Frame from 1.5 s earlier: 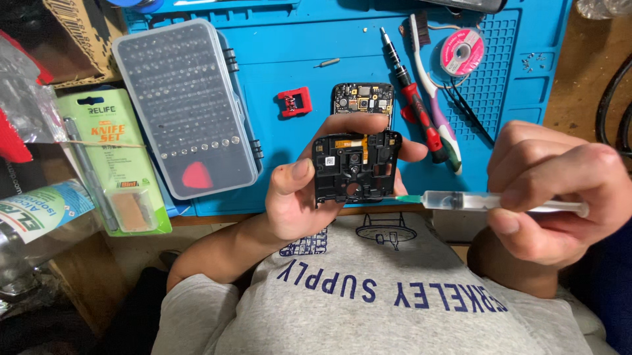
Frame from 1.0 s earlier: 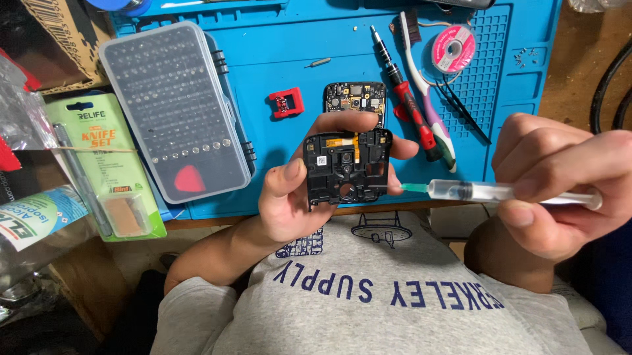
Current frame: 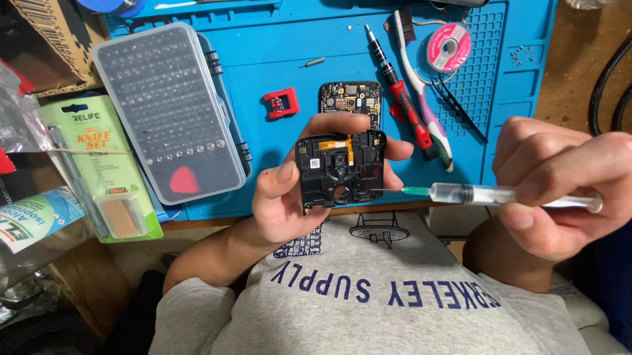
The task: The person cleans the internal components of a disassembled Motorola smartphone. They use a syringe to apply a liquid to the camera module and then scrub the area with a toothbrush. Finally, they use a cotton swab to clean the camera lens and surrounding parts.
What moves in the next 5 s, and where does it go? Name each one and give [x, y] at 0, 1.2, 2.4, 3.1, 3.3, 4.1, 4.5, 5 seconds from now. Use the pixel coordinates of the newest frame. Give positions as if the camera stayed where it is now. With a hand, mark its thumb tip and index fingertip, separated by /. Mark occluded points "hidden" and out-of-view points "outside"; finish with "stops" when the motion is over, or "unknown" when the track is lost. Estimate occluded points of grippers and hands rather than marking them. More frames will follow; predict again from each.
black plastic phone midframe cover: [341, 170] [350, 174] [354, 172] [356, 173] [358, 171] [367, 179] [365, 175] [362, 173]
clear syringe with green needle hub: [502, 195] [494, 176] [505, 178] [519, 185] [524, 180] [474, 175] [475, 181] [444, 192]
left hand: [296, 168]/[362, 127] [314, 180]/[375, 122] [318, 180]/[379, 129] [320, 181]/[379, 132] [322, 180]/[379, 128] [334, 180]/[392, 138] [330, 174]/[391, 134] [323, 172]/[386, 133]
right hand: [508, 209]/[525, 202] [507, 184]/[538, 171] [515, 183]/[533, 181] [526, 195]/[549, 190] [532, 193]/[548, 193] [474, 180]/[478, 188] [480, 192]/[495, 194] [444, 204]/[465, 205]

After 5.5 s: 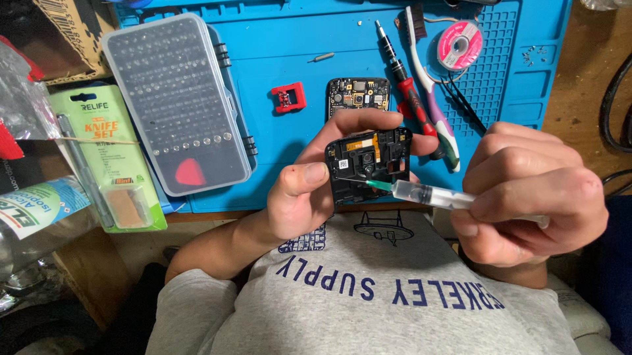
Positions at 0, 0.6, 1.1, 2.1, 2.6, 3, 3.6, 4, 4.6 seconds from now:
black plastic phone midframe cover: [367, 166] [366, 166] [367, 166] [295, 150] [310, 152] [262, 162] [270, 195] [378, 182] [384, 175]
clear syringe with green needle hub: [456, 200] [463, 200] [459, 196] [522, 105] hidden hidden hidden hidden [517, 107]
purple and white toothbrush: [430, 89] [430, 89] [430, 89] [430, 89] [430, 89] [426, 95] [420, 103] [439, 95] [454, 142]
left hand: [330, 167]/[392, 126] [329, 167]/[392, 124] [332, 168]/[393, 125] [245, 146]/[322, 105] [272, 161]/[321, 106] [210, 171]/[277, 121] [207, 285]/[219, 161] [357, 231]/[357, 129] [364, 227]/[354, 113]
right hand: [456, 216]/[471, 212] [463, 213]/[479, 211] [459, 211]/[473, 207] [515, 96]/[540, 120] [419, 122]/[452, 106] [439, 101]/[467, 113] [416, 128]/[455, 127] [429, 122]/[460, 130] [435, 162]/[425, 142]

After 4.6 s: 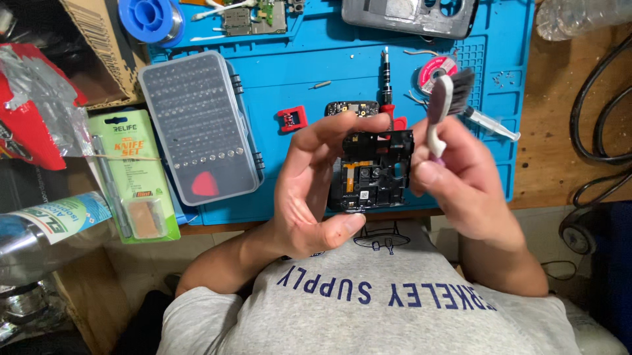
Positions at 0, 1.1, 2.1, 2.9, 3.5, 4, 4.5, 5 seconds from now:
black plastic phone midframe cover: [375, 172] [381, 171] [384, 182] [384, 189] [401, 196] [405, 198] [398, 193] [396, 189]
purple and white toothbrush: [436, 148] [453, 140] [463, 197] [460, 197] [445, 218] [474, 179] [456, 195] [484, 177]
left hand: [360, 217]/[349, 121] [383, 227]/[358, 129] [393, 235]/[364, 151] [394, 246]/[371, 156] [403, 249]/[388, 159] [402, 251]/[392, 159] [390, 247]/[382, 149] [390, 244]/[380, 147]
right hand: [421, 165]/[413, 151] [451, 155]/[428, 137] [469, 201]/[469, 184] [462, 205]/[463, 184] [460, 225]/[444, 202] [476, 180]/[487, 162] [459, 200]/[462, 177] [486, 178]/[493, 165]

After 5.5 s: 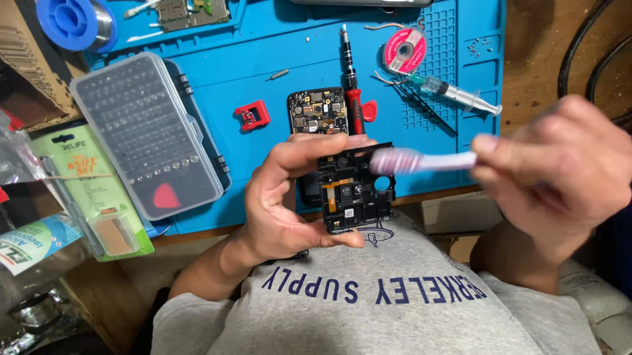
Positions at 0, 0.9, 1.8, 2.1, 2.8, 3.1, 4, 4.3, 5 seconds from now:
black plastic phone midframe cover: [357, 187] [357, 194] [365, 200] [364, 200] [361, 193] [370, 191] [359, 194] [365, 199] [370, 209]
purple and white toothbrush: [471, 159] [472, 208] [461, 213] [472, 196] [439, 207] [408, 210] [471, 186] [487, 158] [527, 152]
left hand: [358, 246]/[335, 141] [358, 254]/[333, 153] [367, 258]/[348, 162] [365, 258]/[348, 161] [367, 249]/[337, 156] [378, 245]/[350, 152] [363, 253]/[340, 149] [370, 254]/[353, 156] [370, 267]/[355, 170]
right hand: [473, 167]/[480, 145] [482, 210]/[479, 185] [464, 222]/[461, 194] [478, 199]/[478, 180] [447, 210]/[449, 189] [413, 217]/[407, 190] [469, 188]/[474, 166] [487, 169]/[501, 143] [524, 156]/[535, 129]

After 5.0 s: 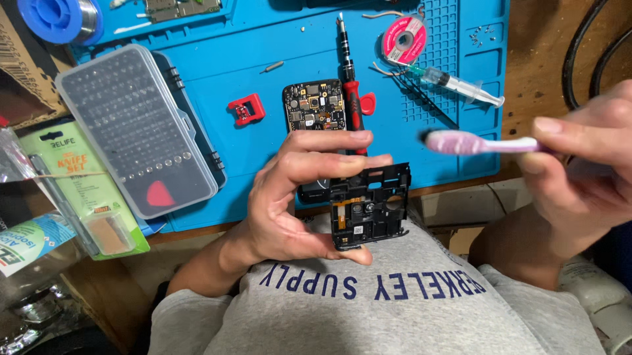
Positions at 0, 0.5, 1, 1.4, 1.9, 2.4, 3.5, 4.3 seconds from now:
black plastic phone midframe cover: [369, 206] [370, 199] [373, 200] [370, 196] [373, 189] [368, 183] [347, 178] [347, 186]
purple and white toothbrush: [531, 145] [491, 169] [483, 172] [460, 165] [423, 167] [451, 145] [451, 177] [424, 185]
left hand: [369, 265]/[354, 166] [365, 258]/[352, 156] [373, 253]/[360, 160] [373, 253]/[356, 155] [374, 245]/[356, 146] [366, 242]/[347, 131] [365, 228]/[320, 148] [368, 243]/[316, 155]
right hand: [528, 149]/[541, 121] [491, 175]/[502, 149] [485, 179]/[494, 148] [462, 168]/[474, 146] [422, 177]/[432, 152] [447, 153]/[464, 132] [445, 185]/[452, 164] [423, 196]/[427, 171]

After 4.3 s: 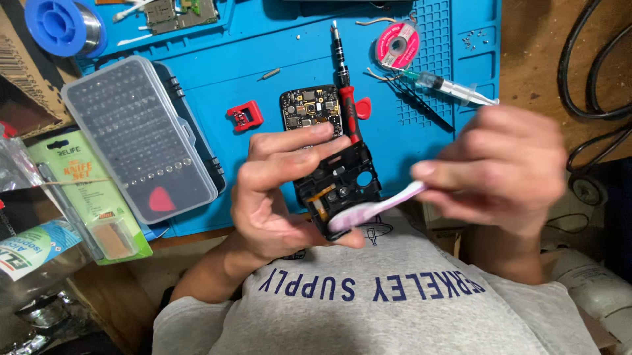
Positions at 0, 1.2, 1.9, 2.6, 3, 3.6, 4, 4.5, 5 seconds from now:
black plastic phone midframe cover: [339, 189] [340, 194] [356, 189] [361, 191] [359, 195] [355, 198] [356, 195] [353, 200] [343, 198]
purple and white toothbrush: [417, 187] [433, 201] [419, 208] [423, 204] [432, 191] [481, 168] [462, 168] [449, 178] [447, 207]
left hand: [361, 245]/[307, 159] [357, 250]/[317, 157] [371, 246]/[334, 160] [374, 250]/[339, 164] [373, 250]/[336, 166] [369, 254]/[333, 163] [371, 249]/[332, 160] [364, 253]/[327, 166] [359, 252]/[316, 161]
right hand: [416, 199]/[419, 174] [430, 207]/[436, 191] [415, 213]/[422, 186] [426, 213]/[425, 181] [435, 201]/[442, 171] [484, 178]/[490, 138] [457, 170]/[471, 147] [450, 189]/[460, 157] [441, 209]/[447, 186]

